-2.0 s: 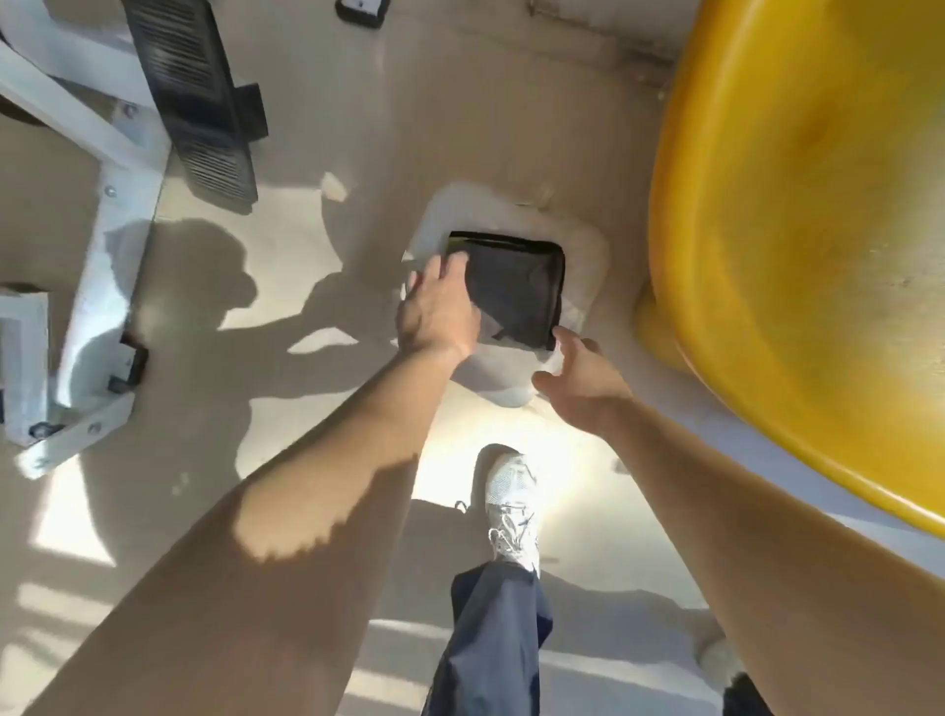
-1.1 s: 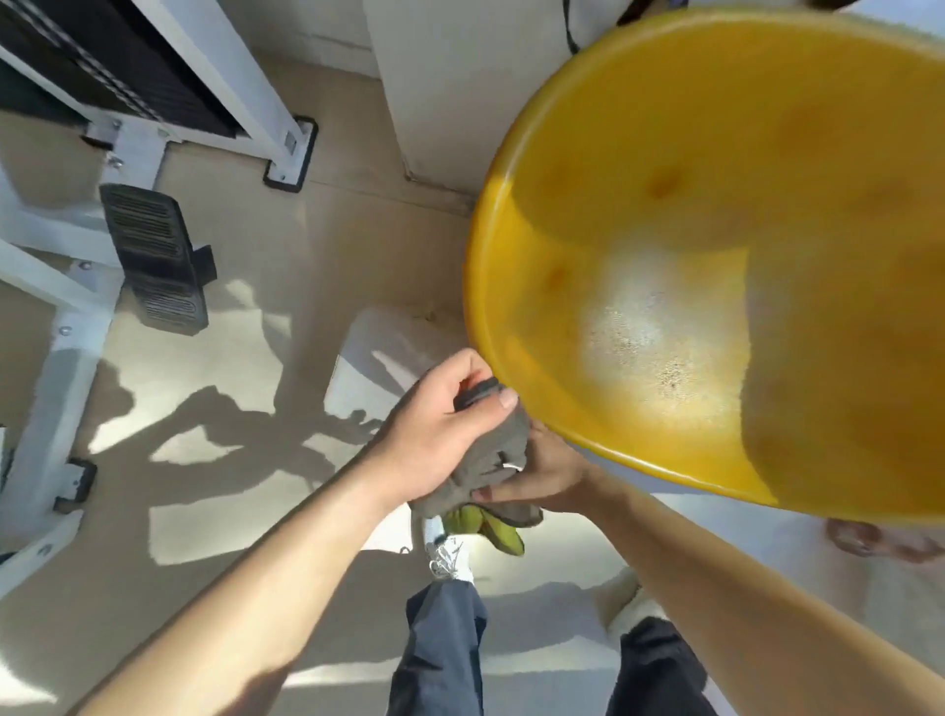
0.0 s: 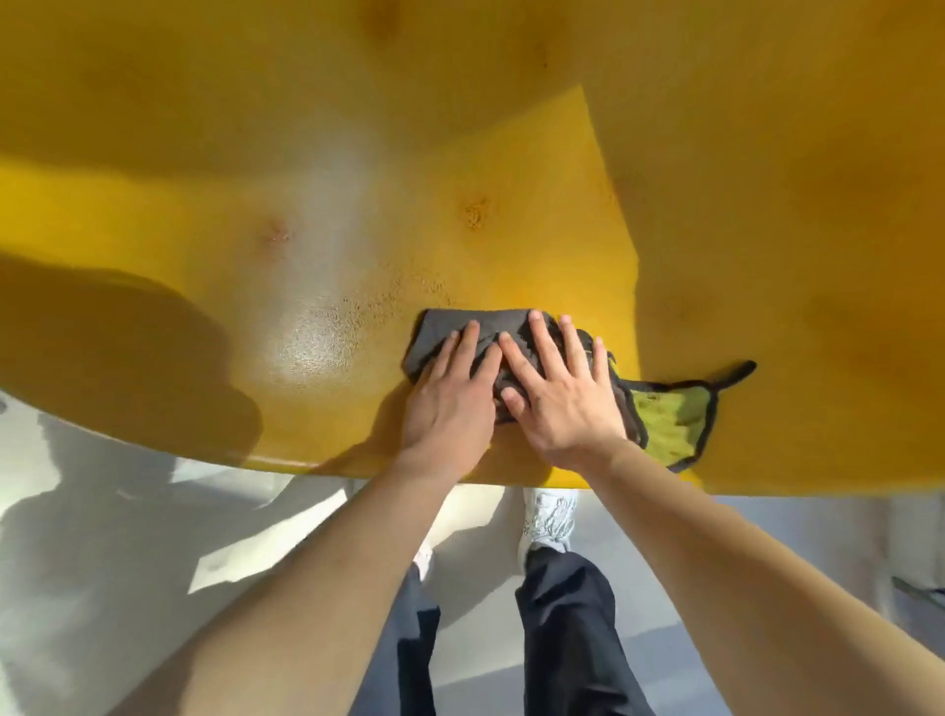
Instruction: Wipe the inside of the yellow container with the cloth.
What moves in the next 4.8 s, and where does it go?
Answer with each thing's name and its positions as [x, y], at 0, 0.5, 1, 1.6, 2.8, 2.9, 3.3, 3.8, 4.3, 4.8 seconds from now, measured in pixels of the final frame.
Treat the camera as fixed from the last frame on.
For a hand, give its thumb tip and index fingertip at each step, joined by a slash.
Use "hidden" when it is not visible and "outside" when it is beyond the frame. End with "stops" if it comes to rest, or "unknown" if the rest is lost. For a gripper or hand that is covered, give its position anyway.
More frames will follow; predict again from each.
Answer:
gray and green cleaning cloth: [546, 372] [529, 386] [451, 296] [356, 315] [157, 77] [143, 31] [141, 96] [405, 243] [535, 317] [563, 342]
left hand: [488, 385]/[492, 336] [449, 444]/[463, 388] [271, 341]/[284, 340] [206, 362]/[220, 362] outside outside outside [270, 387]/[230, 296] [494, 339]/[498, 304] [601, 323]/[551, 284]
right hand: [507, 391]/[507, 339] [507, 408]/[487, 359] [385, 285]/[413, 230] [305, 339]/[301, 286] [122, 36]/outside [115, 43]/outside [92, 110]/[114, 41] [380, 273]/[366, 215] [502, 390]/[500, 345] [799, 494]/[789, 491]

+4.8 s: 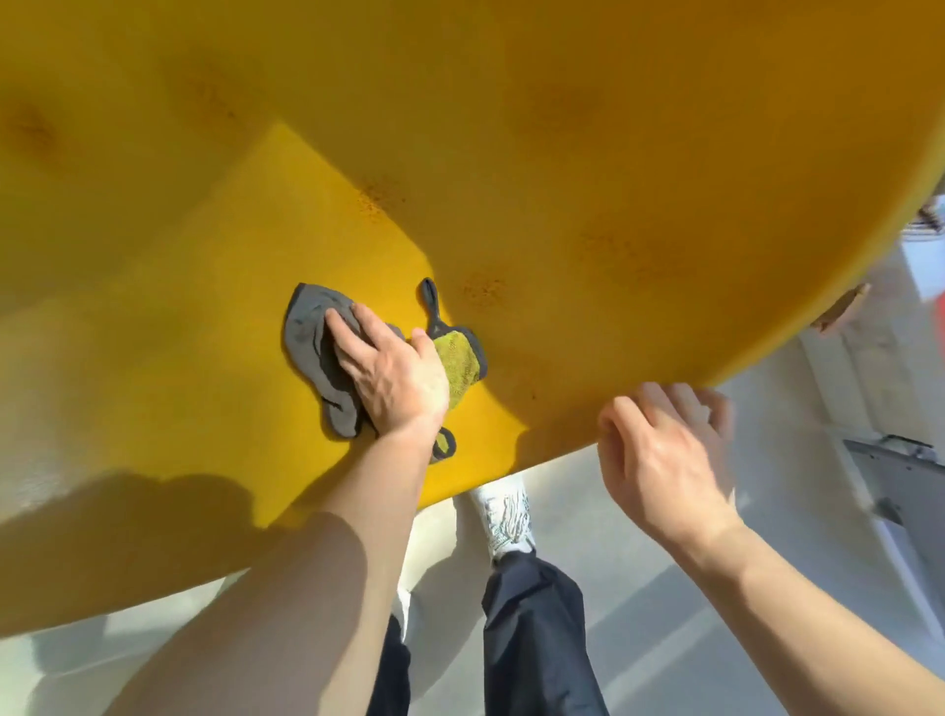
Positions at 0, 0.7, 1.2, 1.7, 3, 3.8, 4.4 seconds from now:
gray and green cleaning cloth: [381, 362] [468, 322] [576, 285] [548, 276] outside [483, 295] [407, 206]
left hand: [414, 329]/[354, 310] [511, 329]/[457, 290] [598, 268]/[549, 239] [574, 298]/[541, 245] outside [498, 329]/[537, 290] [411, 245]/[460, 212]
right hand: [628, 426]/[621, 425] [679, 408]/[719, 368] [740, 346]/[740, 336] [740, 346]/[742, 340] outside/[924, 94] [525, 302]/[555, 211] [480, 349]/[508, 259]

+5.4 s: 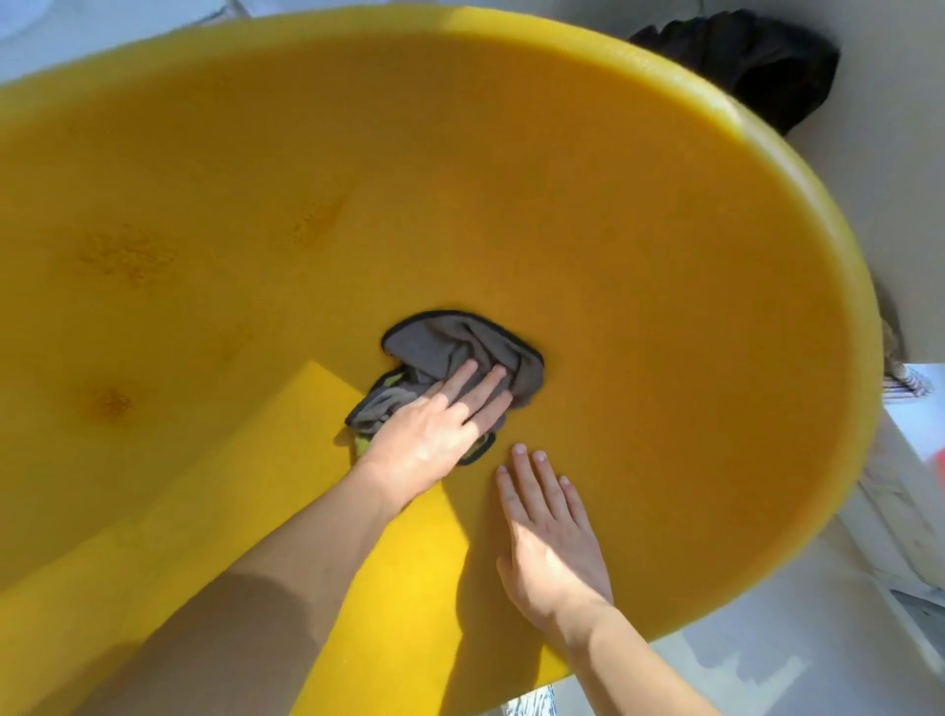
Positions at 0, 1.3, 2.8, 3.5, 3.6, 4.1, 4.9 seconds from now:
gray and green cleaning cloth: [446, 378] [268, 532] [45, 345] [218, 287] [265, 342] [243, 282] [433, 203]
left hand: [449, 422]/[503, 385] outside/[2, 658] outside [27, 550]/[20, 512] [51, 519]/[44, 481] [157, 407]/[159, 373] [280, 351]/[283, 290]
right hand: [515, 560]/[511, 475] [287, 577]/[247, 539] [65, 383]/[15, 344] [231, 334]/[187, 321] [270, 371]/[241, 367] [265, 294]/[227, 286] [439, 242]/[408, 212]

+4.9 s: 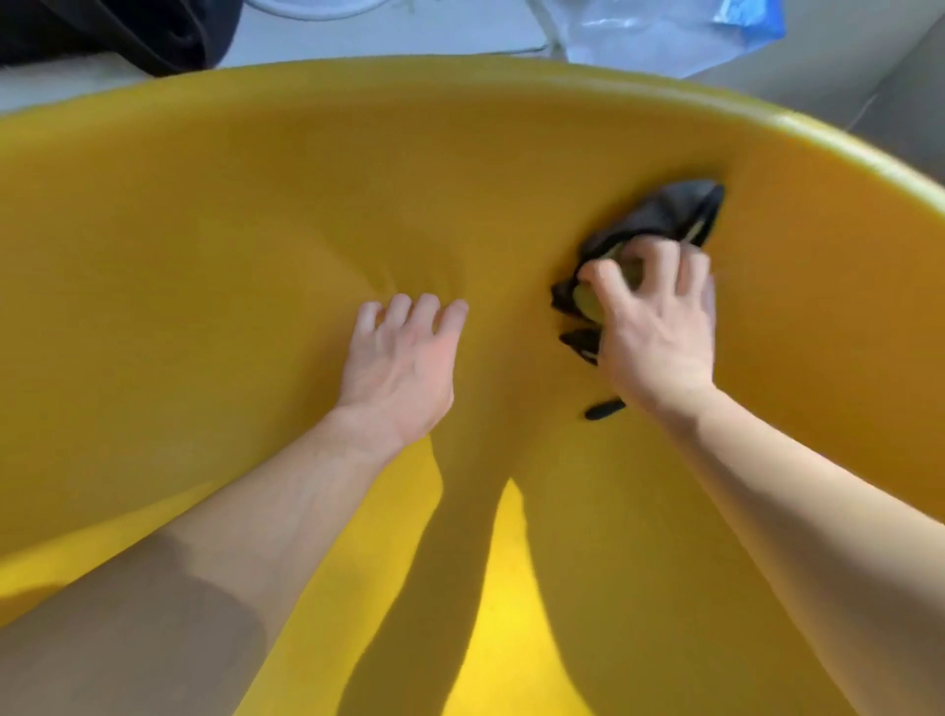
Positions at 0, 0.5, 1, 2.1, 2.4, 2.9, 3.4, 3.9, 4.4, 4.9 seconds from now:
gray and green cleaning cloth: [635, 263] [646, 238] [451, 395] outside [126, 568] [722, 464] [242, 672] [512, 690] [834, 565] outside
left hand: [430, 359]/[450, 301] [427, 363]/[443, 311] [277, 495]/[279, 485] outside outside/[14, 566] [409, 578]/[425, 550] [153, 693]/[168, 688] outside/[444, 691] [533, 694]/[539, 664] outside
right hand: [623, 299]/[605, 264] [640, 280]/[617, 217] [461, 402]/[440, 384] outside [66, 568]/[61, 529] [729, 471]/[715, 423] [115, 701]/[149, 645] outside/[472, 684] [774, 591]/[748, 532] outside

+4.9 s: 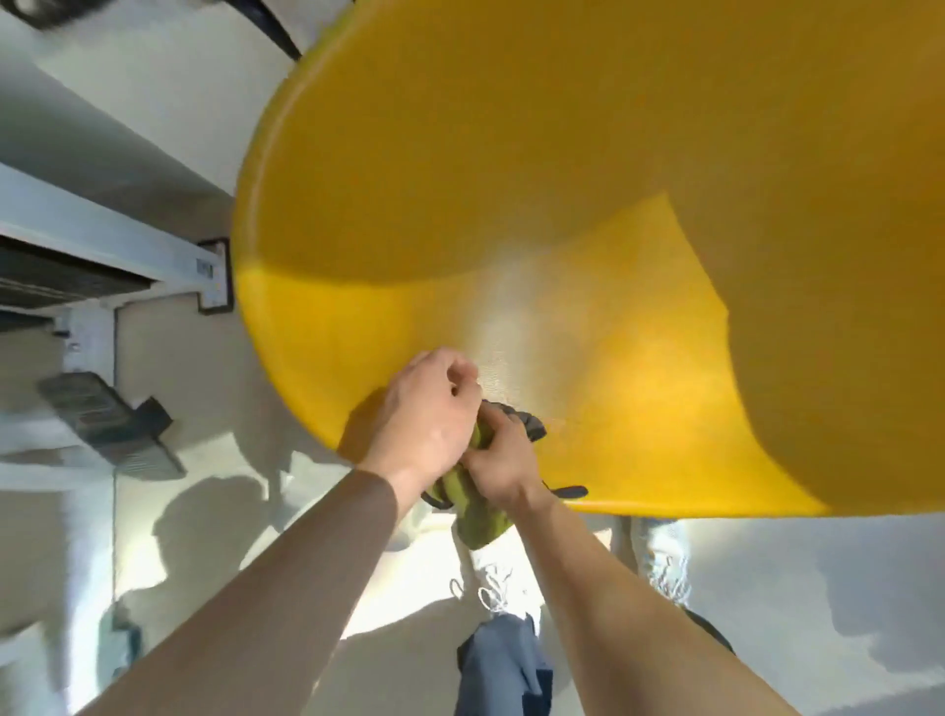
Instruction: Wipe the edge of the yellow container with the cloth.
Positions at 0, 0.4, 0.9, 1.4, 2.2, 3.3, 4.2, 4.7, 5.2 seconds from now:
gray and green cleaning cloth: [480, 469] [258, 426] [234, 344] [265, 311] [263, 226] [291, 120] [399, 50] [430, 18] outside
left hand: [464, 376]/[477, 370] [211, 457]/[209, 435] [255, 410]/[218, 401] [313, 374]/[284, 376] [285, 287]/[252, 294] [295, 264]/[265, 265] [379, 64]/[350, 44] [377, 71]/[344, 55] [375, 78]/[338, 43]
right hand: [447, 449]/[455, 412] [266, 447]/[277, 350] [240, 304]/[194, 248] [232, 288]/[220, 243] [233, 157]/[253, 147] [225, 135]/[252, 146] outside outside outside

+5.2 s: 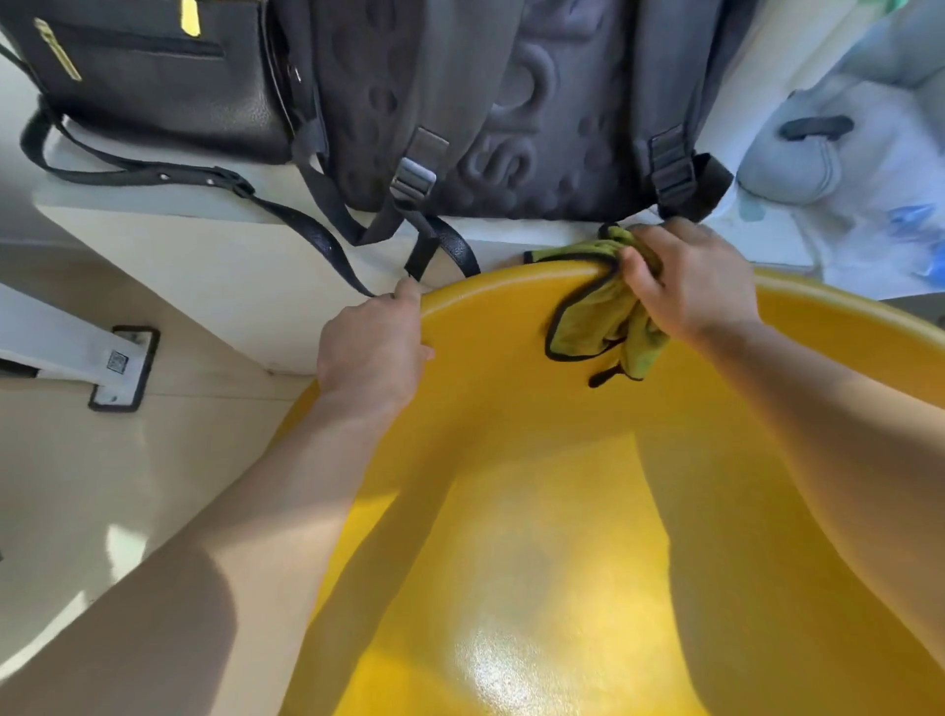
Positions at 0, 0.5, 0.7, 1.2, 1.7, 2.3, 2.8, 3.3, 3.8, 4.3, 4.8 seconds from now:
gray and green cleaning cloth: [608, 303] [473, 325] [627, 301] [739, 312] [908, 370] [937, 388] [883, 341] outside outside outside outside
left hand: [427, 336]/[402, 303] [430, 337]/[404, 299] [432, 336]/[408, 299] [680, 296]/[673, 254] [738, 300]/[712, 261] [735, 297]/[711, 262] [798, 307]/[778, 271] [922, 352]/[928, 326] [927, 359]/[916, 320] [931, 360]/[919, 320] outside
right hand: [626, 245]/[631, 228] [466, 274]/[476, 273] [642, 250]/[646, 238] [769, 255]/[768, 262] outside outside [920, 329]/[932, 297] outside outside outside outside

